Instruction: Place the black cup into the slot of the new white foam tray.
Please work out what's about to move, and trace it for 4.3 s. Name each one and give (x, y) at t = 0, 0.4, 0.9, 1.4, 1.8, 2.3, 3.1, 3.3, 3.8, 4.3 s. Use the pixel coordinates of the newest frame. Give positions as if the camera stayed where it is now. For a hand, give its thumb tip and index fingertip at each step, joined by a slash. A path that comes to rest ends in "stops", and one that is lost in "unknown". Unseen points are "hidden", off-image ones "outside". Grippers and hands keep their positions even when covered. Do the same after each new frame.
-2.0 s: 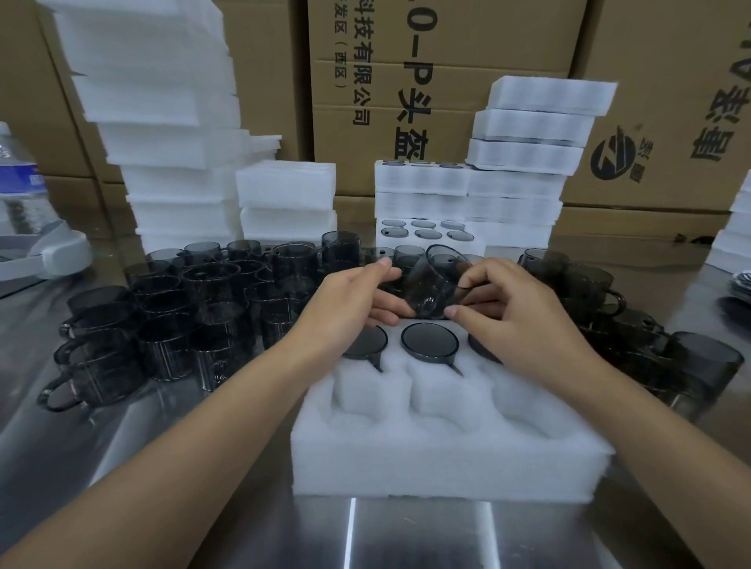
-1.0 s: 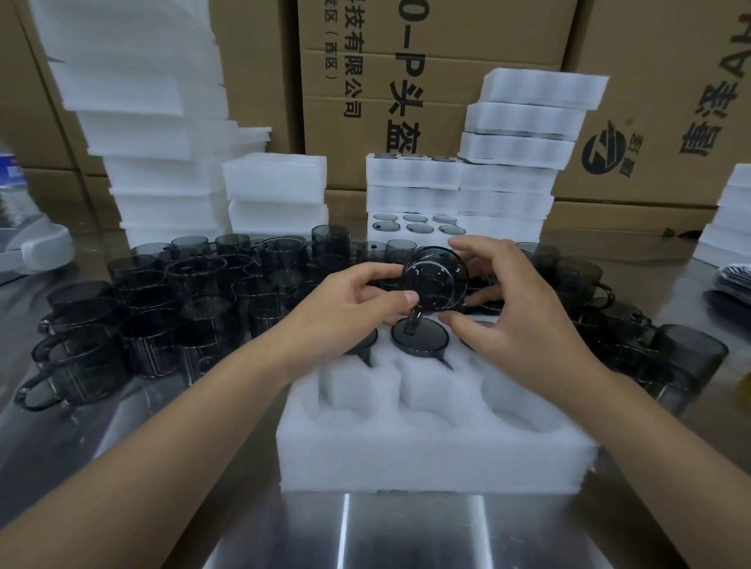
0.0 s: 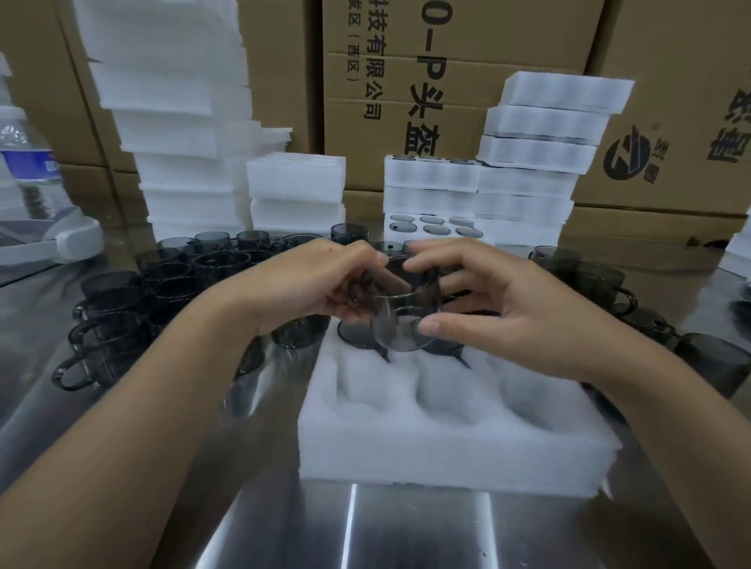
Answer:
black glass cup: (402, 305) (364, 350) (357, 371) (360, 377) (357, 387) stops
black glass cup: hidden hidden hidden hidden hidden hidden hidden (559, 301) (464, 274) (459, 279)
left hand: (385, 260)/(409, 294) (393, 306)/(409, 307) (382, 323)/(405, 306) (337, 354)/(384, 310) (335, 390)/(395, 335) (418, 305)/(433, 297) (441, 329)/(458, 329) (438, 328)/(458, 327) (433, 292)/(428, 252) (425, 277)/(423, 263)
right hand: (411, 330)/(398, 276) (357, 389)/(389, 344) (360, 372)/(364, 341) (360, 392)/(345, 333) (366, 417)/(344, 356) (501, 277)/(478, 283) (570, 329)/(562, 330) (563, 280)/(553, 279) (471, 285)/(471, 273) (456, 305)/(463, 258)

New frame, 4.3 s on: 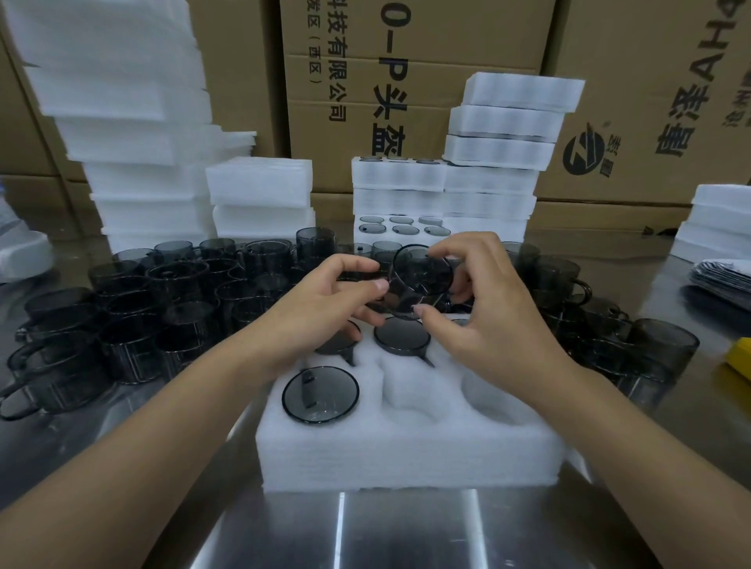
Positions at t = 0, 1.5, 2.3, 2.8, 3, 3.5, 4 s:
black glass cup: (419, 279) (414, 330) (413, 387) (415, 393) stops
left hand: (386, 279)/(384, 265) (388, 273)/(402, 279) (396, 358)/(414, 298) (395, 391)/(419, 317) (396, 400)/(419, 323) (405, 371)/(416, 330) (402, 329)/(411, 335)
right hand: (418, 305)/(422, 258) (405, 354)/(398, 293) (413, 414)/(396, 347) (422, 381)/(433, 353) (425, 387)/(438, 360) (483, 290)/(461, 296) (501, 303)/(470, 301)

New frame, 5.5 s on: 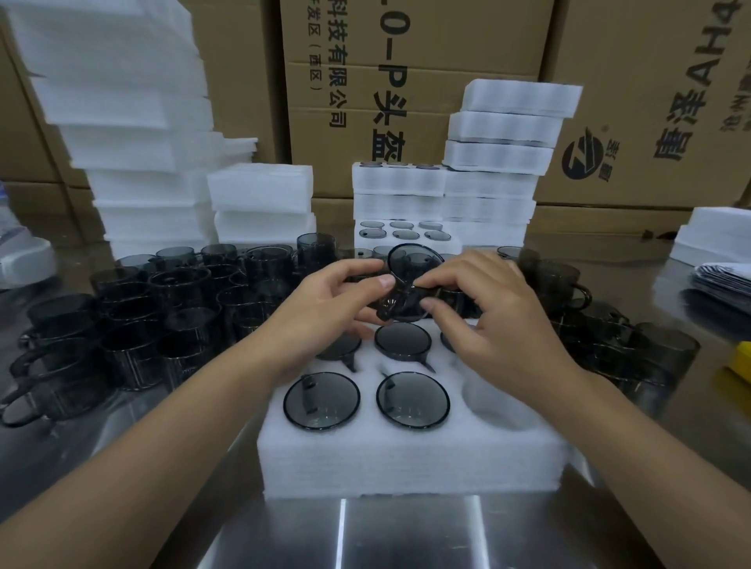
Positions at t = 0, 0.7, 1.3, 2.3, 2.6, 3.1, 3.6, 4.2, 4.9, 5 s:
black glass cup: (412, 282) (408, 284) (406, 289) (406, 300) (403, 307) (414, 324) (518, 365) (501, 390) (502, 398) (501, 398)
left hand: (388, 276)/(393, 263) (387, 295)/(394, 269) (378, 308)/(393, 270) (372, 283)/(404, 284) (369, 276)/(403, 284) (393, 276)/(412, 293) (432, 333)/(450, 319) (449, 408)/(488, 376) (454, 428)/(492, 405) (458, 429)/(490, 409)
right hand: (425, 298)/(418, 284) (412, 315)/(413, 249) (413, 324)/(414, 250) (414, 330)/(401, 253) (417, 336)/(397, 252) (400, 364)/(385, 277) (538, 382)/(485, 338) (526, 438)/(475, 370) (510, 386)/(536, 362) (499, 391)/(534, 361)

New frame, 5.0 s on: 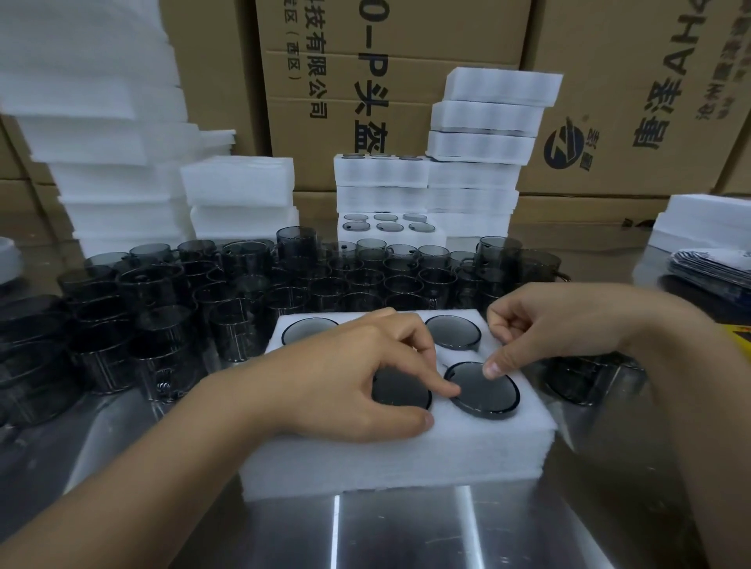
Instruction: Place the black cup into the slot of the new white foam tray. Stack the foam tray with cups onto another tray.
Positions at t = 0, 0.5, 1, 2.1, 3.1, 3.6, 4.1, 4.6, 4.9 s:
black glass cup: (482, 388) (423, 196) stops
white foam tray: (398, 422) (394, 414) (397, 231) (383, 206) (387, 207) stops
white foam tray: (237, 181) (237, 181) (237, 181) (237, 181) (419, 168) (389, 433) stops
left hand: (439, 421)/(472, 400) (370, 498)/(413, 357) (326, 254)/(374, 162) (329, 200)/(369, 184) (338, 211)/(334, 202) (262, 557)/(291, 498) (409, 342)/(423, 323) (393, 344)/(439, 345) (398, 343)/(443, 333)
right hand: (481, 381)/(516, 349) (440, 481)/(414, 379) (466, 263)/(420, 185) (420, 214)/(411, 186) (568, 157)/(556, 107) (531, 393)/(523, 428) (452, 256)/(449, 295) (413, 313)/(424, 333) (447, 278)/(444, 284)

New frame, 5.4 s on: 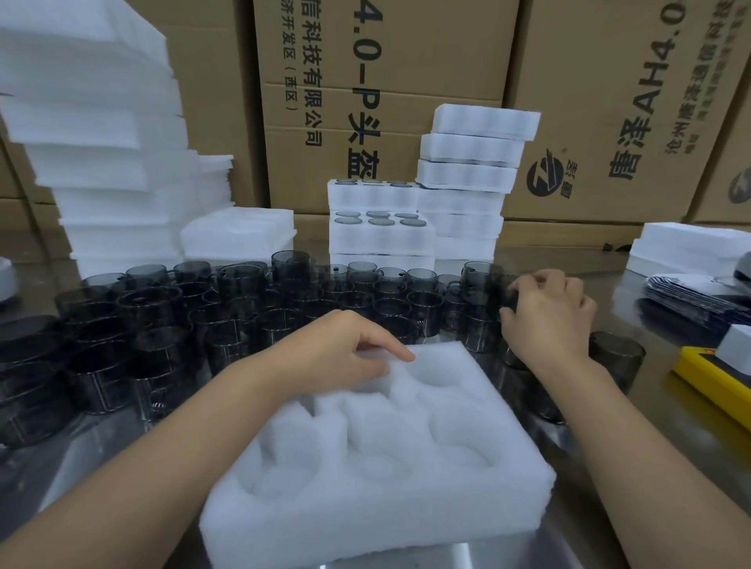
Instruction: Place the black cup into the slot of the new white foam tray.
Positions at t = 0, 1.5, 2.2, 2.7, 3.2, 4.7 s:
black glass cup: (516, 293) (408, 299) (402, 299) (363, 287) (350, 329) (323, 377)
left hand: (389, 364)/(426, 358) (401, 319)/(413, 304) (370, 325)/(398, 308) (345, 320)/(364, 323) (342, 360)/(374, 275) (328, 394)/(344, 359)
right hand: (508, 305)/(518, 287) (414, 326)/(414, 277) (402, 335)/(408, 263) (360, 324)/(358, 248) (361, 364)/(344, 293) (360, 380)/(336, 372)

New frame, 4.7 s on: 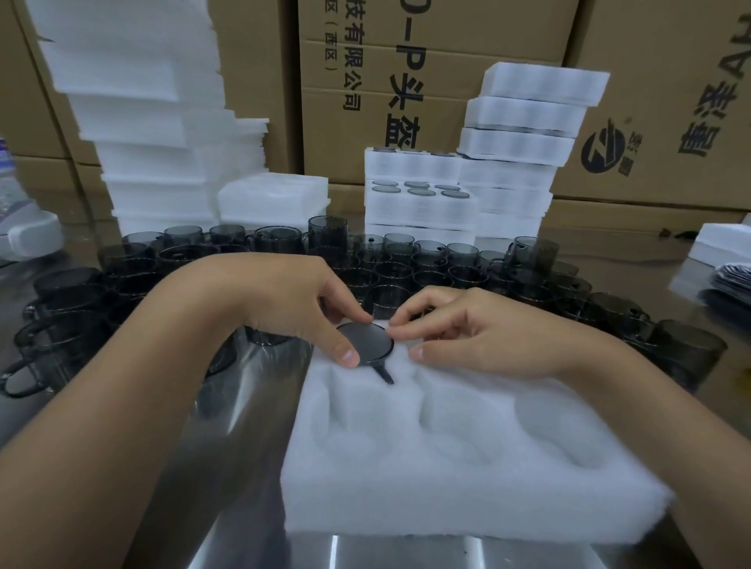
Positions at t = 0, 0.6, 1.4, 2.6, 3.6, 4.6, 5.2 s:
black glass cup: hidden hidden (449, 278) (432, 276) (409, 283) (446, 325) (439, 350)
left hand: (373, 363)/(386, 329) (435, 326)/(442, 332) (411, 272)/(424, 278) (424, 301)/(424, 265) (401, 244)/(412, 269) (434, 268)/(437, 281) (441, 334)/(445, 316)
right hand: (404, 352)/(378, 341) (489, 261)/(479, 256) (461, 284)/(452, 268) (421, 312)/(425, 224) (451, 278)/(429, 245) (425, 349)/(403, 287) (435, 331)/(408, 312)

